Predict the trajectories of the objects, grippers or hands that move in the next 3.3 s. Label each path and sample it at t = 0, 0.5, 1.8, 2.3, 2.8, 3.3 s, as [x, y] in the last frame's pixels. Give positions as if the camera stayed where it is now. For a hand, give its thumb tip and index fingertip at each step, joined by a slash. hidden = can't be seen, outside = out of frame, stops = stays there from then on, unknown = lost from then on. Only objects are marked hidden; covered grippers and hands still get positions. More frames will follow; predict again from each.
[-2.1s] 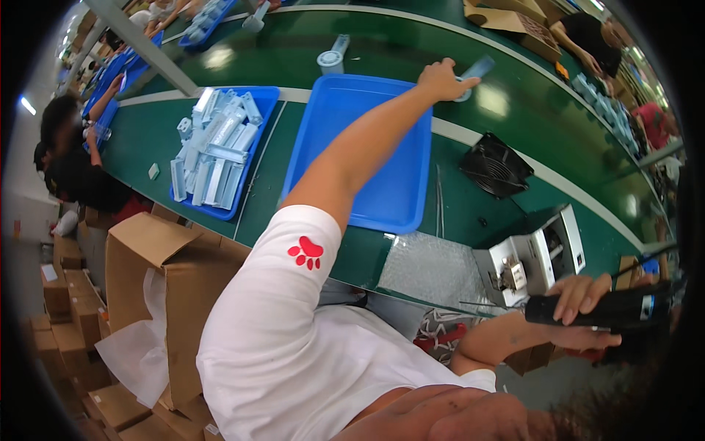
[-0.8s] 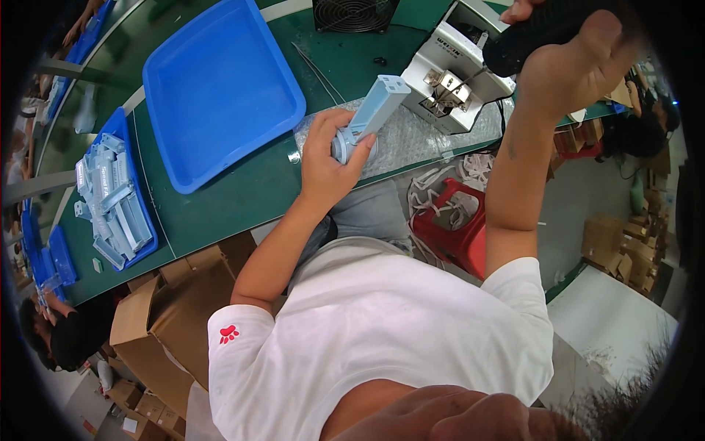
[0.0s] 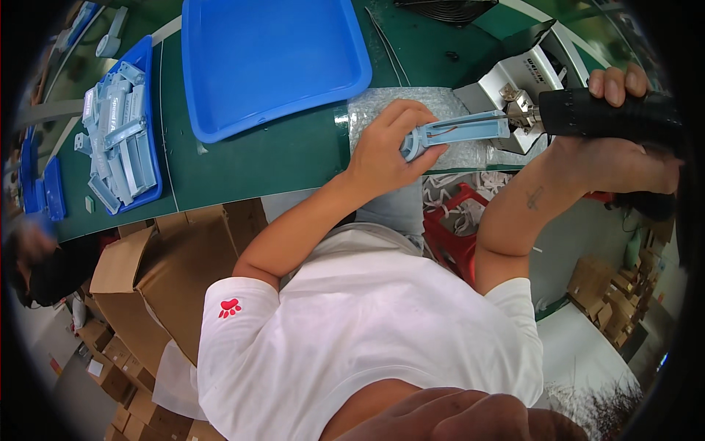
black electric screwdriver: [604, 115] [598, 119] [623, 165] [607, 129] [617, 152] [664, 163]
light blue plastic fan housing: [452, 131] [452, 133] [452, 130] [453, 131] [452, 142] [438, 120]
left hand: [439, 148]/[436, 122] [437, 150]/[433, 124] [435, 147]/[433, 121] [439, 148]/[433, 122] [436, 153]/[431, 127] [426, 141]/[416, 111]

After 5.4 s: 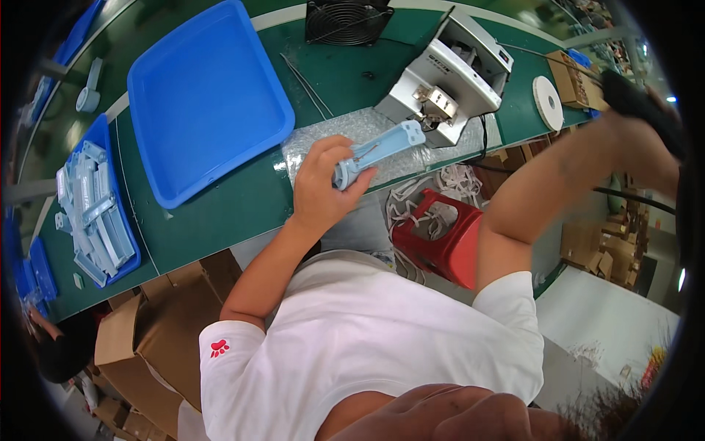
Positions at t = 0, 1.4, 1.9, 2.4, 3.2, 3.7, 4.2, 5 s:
black electric screwdriver: [641, 110] [532, 108] [515, 105] [520, 126] [559, 64] [576, 98] [569, 70] [552, 130]
light blue plastic fan housing: [376, 151] [374, 157] [375, 156] [378, 161] outside outside hidden hidden
light blue plastic fan housing: [89, 90] [89, 90] [89, 90] [89, 90] [89, 90] [111, 49] [169, 75] [377, 150]
left hand: [370, 168]/[349, 151] [372, 172]/[354, 146] [373, 173]/[354, 147] [372, 176]/[355, 149] outside [130, 49]/[110, 51] [175, 72]/[164, 67] [370, 168]/[359, 145]

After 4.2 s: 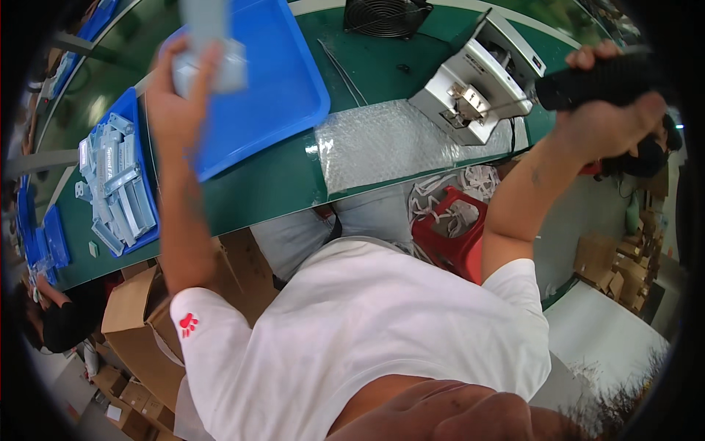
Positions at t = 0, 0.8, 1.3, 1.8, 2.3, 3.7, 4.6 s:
black electric screwdriver: [600, 84] [581, 141] [543, 92] [546, 94] [542, 97] [559, 105] [579, 134]
light blue plastic fan housing: [208, 50] [412, 141] stops
left hand: [215, 46]/[203, 41] [402, 158]/[394, 134] stops
right hand: [662, 110]/[620, 44] [672, 194]/[634, 95] [649, 126]/[588, 40] [645, 121]/[585, 46] [634, 124]/[576, 53] [653, 140]/[601, 66] [662, 187]/[621, 103]

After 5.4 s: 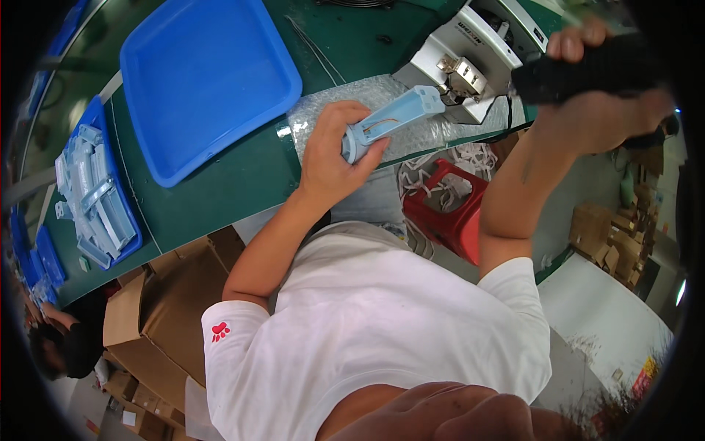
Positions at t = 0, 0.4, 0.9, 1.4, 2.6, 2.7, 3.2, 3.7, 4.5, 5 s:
black electric screwdriver: [584, 71] [580, 104] [564, 91] [558, 110] [627, 45] [615, 31] hidden [623, 38] stops
light blue plastic fan housing: [390, 120] [396, 125] [400, 127] [403, 132] outside outside stops
left hand: [383, 142]/[369, 118] [388, 144]/[376, 118] [391, 144]/[377, 119] [391, 145]/[377, 121] outside outside unknown

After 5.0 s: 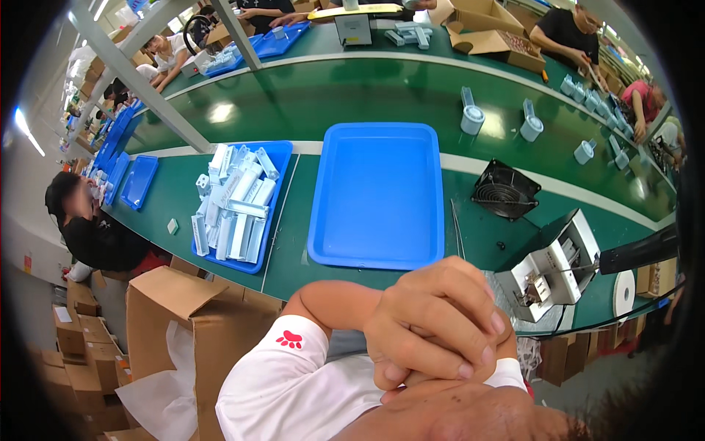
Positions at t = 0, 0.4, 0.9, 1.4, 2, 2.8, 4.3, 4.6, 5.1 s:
black electric screwdriver: [639, 252] [639, 252] [639, 252] [639, 252] [639, 252] [639, 252] [595, 294] [581, 271] [578, 285]
light blue plastic fan housing: hidden [424, 62] [424, 62] [390, 81] [384, 65] [478, 302] [483, 295] [485, 295] [482, 300]
left hand: [406, 373]/[456, 372] [386, 379]/[468, 367] [357, 84]/[355, 79] [372, 80]/[400, 76] [366, 76]/[361, 71] [472, 321]/[474, 293] [471, 308]/[470, 290] stops
right hand: [368, 331]/[392, 324] [372, 363]/[398, 353] [419, 390]/[421, 373] [572, 262]/[582, 261] [601, 287]/[607, 263] [485, 313]/[502, 293] [662, 325]/[640, 251] [647, 306]/[617, 222] [625, 325]/[607, 236]

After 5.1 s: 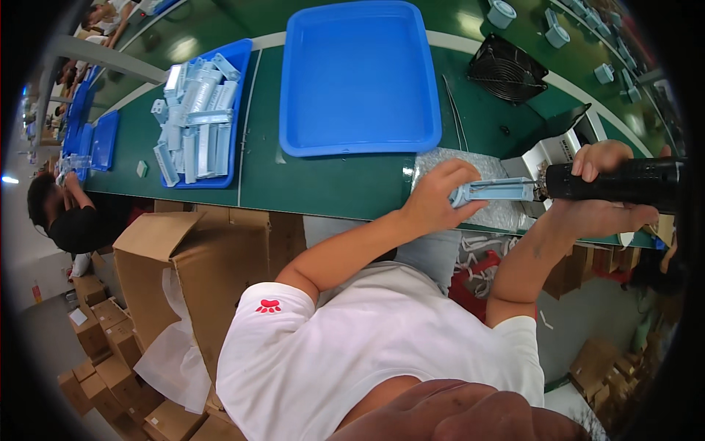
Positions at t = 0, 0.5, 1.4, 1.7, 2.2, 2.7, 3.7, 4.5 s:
black electric screwdriver: [611, 182] [642, 200] [614, 187] [608, 189] [602, 206] [645, 230] [617, 193] [607, 191]
light blue plastic fan housing: [490, 191] [482, 177] [495, 188] [495, 190] [495, 198] [487, 183] [495, 192] [496, 194]

